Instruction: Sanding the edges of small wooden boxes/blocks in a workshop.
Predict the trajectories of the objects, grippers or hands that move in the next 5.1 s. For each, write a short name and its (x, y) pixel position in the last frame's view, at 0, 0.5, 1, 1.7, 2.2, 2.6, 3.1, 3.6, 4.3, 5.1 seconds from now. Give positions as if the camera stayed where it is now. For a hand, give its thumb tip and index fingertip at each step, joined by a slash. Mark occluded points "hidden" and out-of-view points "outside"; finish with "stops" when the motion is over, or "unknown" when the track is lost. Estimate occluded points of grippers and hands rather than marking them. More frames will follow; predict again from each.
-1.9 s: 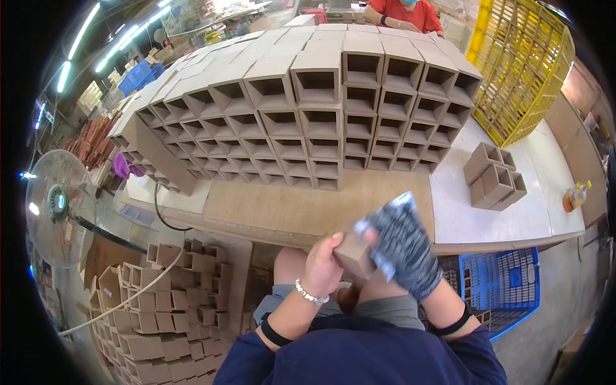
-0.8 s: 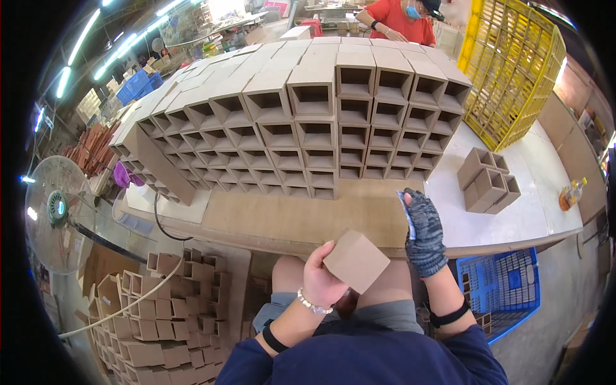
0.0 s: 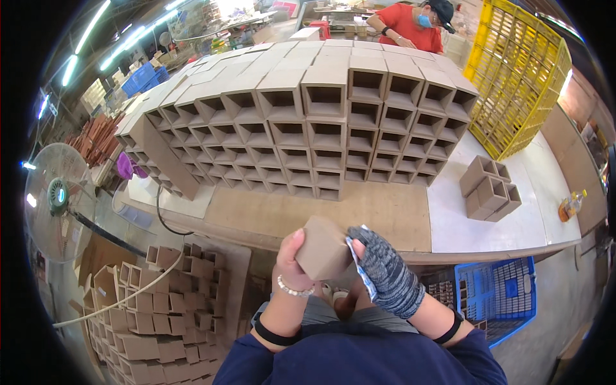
small open-ended wooden box: (323, 250) (313, 257) (360, 225) (360, 223) (381, 236) (506, 196) (501, 160) hidden hidden (505, 165)
small open-ended wooden box: hidden hidden hidden hidden hidden hidden hidden (109, 332) (104, 305) (184, 292)
blue-and-white backed sandpaper: (362, 264) (355, 269) (428, 231) (391, 238) (388, 278) (488, 198) (502, 165) hidden hidden (431, 233)
left hand: (299, 237)/(325, 230) (285, 239)/(315, 238) (367, 243)/(352, 236) (365, 245)/(346, 211) (371, 257)/(363, 218) (365, 257)/(360, 224) (246, 274)/(232, 256) (177, 306)/(159, 297) (113, 306)/(107, 304) (196, 299)/(183, 290)
right hand: (361, 267)/(350, 239) (350, 282)/(335, 258) (429, 236)/(427, 212) (389, 242)/(382, 221) (403, 278)/(376, 268) (497, 208)/(493, 189) (506, 165)/(501, 159) (492, 196)/(494, 185) (465, 231)/(462, 225) (428, 242)/(438, 218)

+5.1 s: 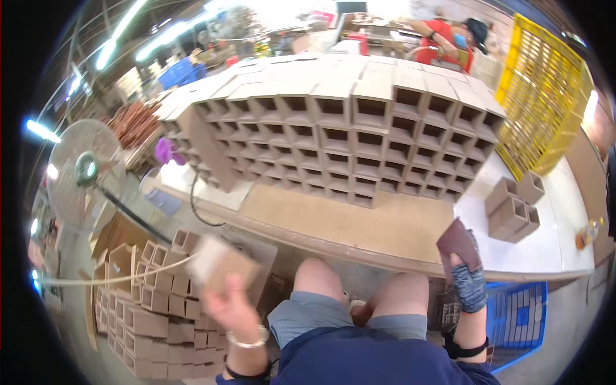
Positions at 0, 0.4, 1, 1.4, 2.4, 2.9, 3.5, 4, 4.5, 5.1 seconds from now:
small open-ended wooden box: (223, 267) (385, 236) (393, 248) (386, 246) (380, 243) (390, 245) (385, 251) (395, 250) stops
blue-and-white backed sandpaper: (458, 247) (399, 255) (421, 242) (407, 253) (401, 245) (415, 239) (393, 259) (427, 243) (409, 255) (441, 229)
left hand: (229, 278)/(216, 267) (388, 255)/(384, 255) (393, 271)/(390, 266) (388, 265)/(382, 268) (382, 260)/(384, 254) (391, 266)/(384, 269) (392, 269)/(386, 273) (395, 272)/(389, 276) (396, 272)/(384, 278) (394, 267)/(391, 253)
right hand: (455, 255)/(466, 234) (396, 263)/(389, 240) (419, 246)/(418, 228) (402, 254)/(400, 237) (403, 241)/(399, 225) (413, 237)/(411, 222) (396, 260)/(393, 240) (423, 247)/(423, 228) (411, 256)/(411, 234) (431, 245)/(448, 213)

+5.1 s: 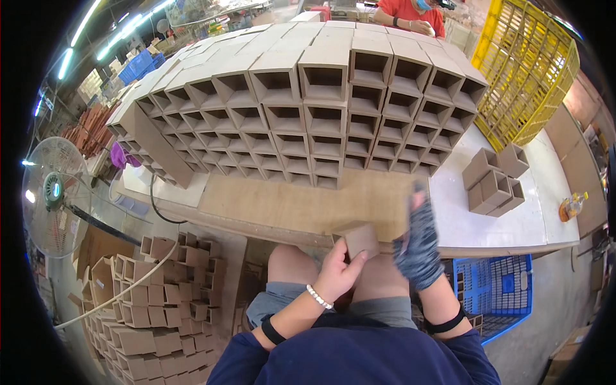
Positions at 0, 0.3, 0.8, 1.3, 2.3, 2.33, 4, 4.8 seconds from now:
small open-ended wooden box: (357, 243) (360, 241) (350, 243) (358, 243) (351, 240) (349, 240) (347, 234) (345, 228)
blue-and-white backed sandpaper: (412, 210) (397, 217) (365, 247) (392, 230) (381, 234) (376, 239) (377, 232) (385, 236)
left hand: (364, 254)/(358, 238) (370, 258)/(360, 257) (368, 261)/(359, 259) (368, 260)/(363, 249) (361, 254)/(359, 234) (361, 253)/(358, 235) (359, 251)/(356, 241) (351, 252)/(354, 237)
right hand: (402, 228)/(418, 193) (390, 220)/(388, 203) (362, 243)/(357, 221) (391, 231)/(386, 211) (376, 240)/(368, 219) (373, 244)/(364, 223) (371, 237)/(363, 216) (383, 238)/(378, 216)

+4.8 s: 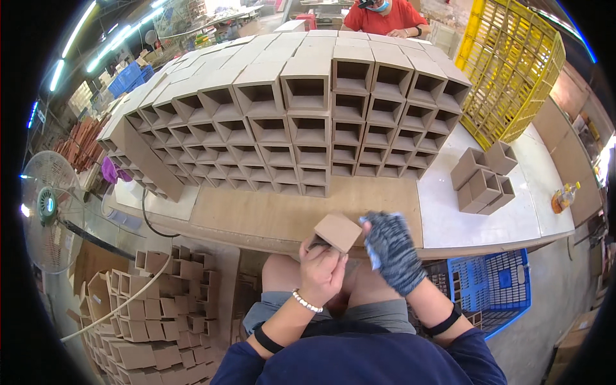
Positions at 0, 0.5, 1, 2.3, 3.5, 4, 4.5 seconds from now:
blue-and-white backed sandpaper: (376, 241) (382, 225) (366, 240) (385, 221) (359, 246) (378, 225) (360, 244)
left hand: (344, 257)/(346, 243) (349, 255)/(349, 244) (351, 257)/(347, 248) (352, 259)/(349, 255) (346, 260)/(347, 253) (349, 258)/(348, 253) (347, 257)/(349, 246)
right hand: (374, 242)/(369, 221) (378, 229)/(375, 206) (365, 243)/(358, 219) (382, 225)/(382, 204) (359, 250)/(348, 231) (373, 227)/(372, 212) (361, 244)/(352, 224)

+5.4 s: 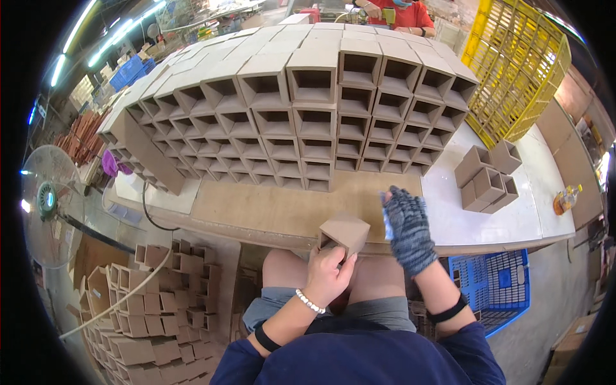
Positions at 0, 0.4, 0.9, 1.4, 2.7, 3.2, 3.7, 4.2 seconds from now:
small open-ended wooden box: (344, 235) (344, 239) (341, 240) (341, 246) (337, 247) (342, 255) (342, 252) (352, 252)
blue-and-white backed sandpaper: (389, 217) (376, 233) (372, 234) (368, 256) (355, 254) (379, 227) (385, 221) (377, 241)
left hand: (355, 257)/(343, 263) (356, 258)/(343, 266) (347, 259)/(344, 257) (327, 242)/(339, 243) (326, 242)/(330, 251) (325, 246)/(328, 258) (315, 244)/(330, 237) (336, 251)/(352, 235)
right hand: (385, 220)/(382, 199) (369, 239)/(361, 218) (375, 230)/(371, 208) (366, 271)/(347, 261) (358, 257)/(346, 236) (377, 230)/(364, 210) (391, 228)/(379, 203) (386, 246)/(376, 216)

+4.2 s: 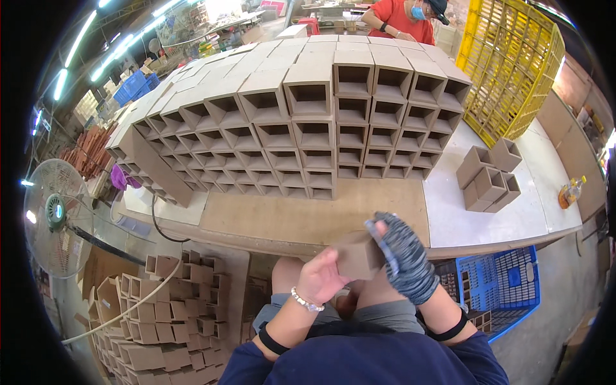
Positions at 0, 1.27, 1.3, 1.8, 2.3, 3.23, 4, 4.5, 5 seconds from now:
small open-ended wooden box: (357, 256) (343, 249) (343, 248) (356, 245) (344, 252) (340, 248) (342, 252) (343, 255) (357, 293)
blue-and-white backed sandpaper: (381, 244) (362, 265) (361, 263) (398, 226) (378, 245) (362, 263) (359, 264) (376, 255) (395, 219)
left hand: (341, 255)/(357, 240) (326, 252)/(334, 256) (326, 251)/(334, 255) (344, 267)/(350, 238) (329, 246)/(341, 239) (330, 256)/(344, 249) (321, 256)/(339, 252) (315, 243)/(345, 235) (345, 264)/(376, 273)
right hand: (390, 249)/(379, 220) (368, 256)/(358, 237) (363, 263)/(353, 245) (399, 246)/(395, 211) (376, 257)/(365, 233) (364, 276)/(347, 257) (358, 270)/(345, 254) (381, 257)/(370, 238) (389, 228)/(380, 207)

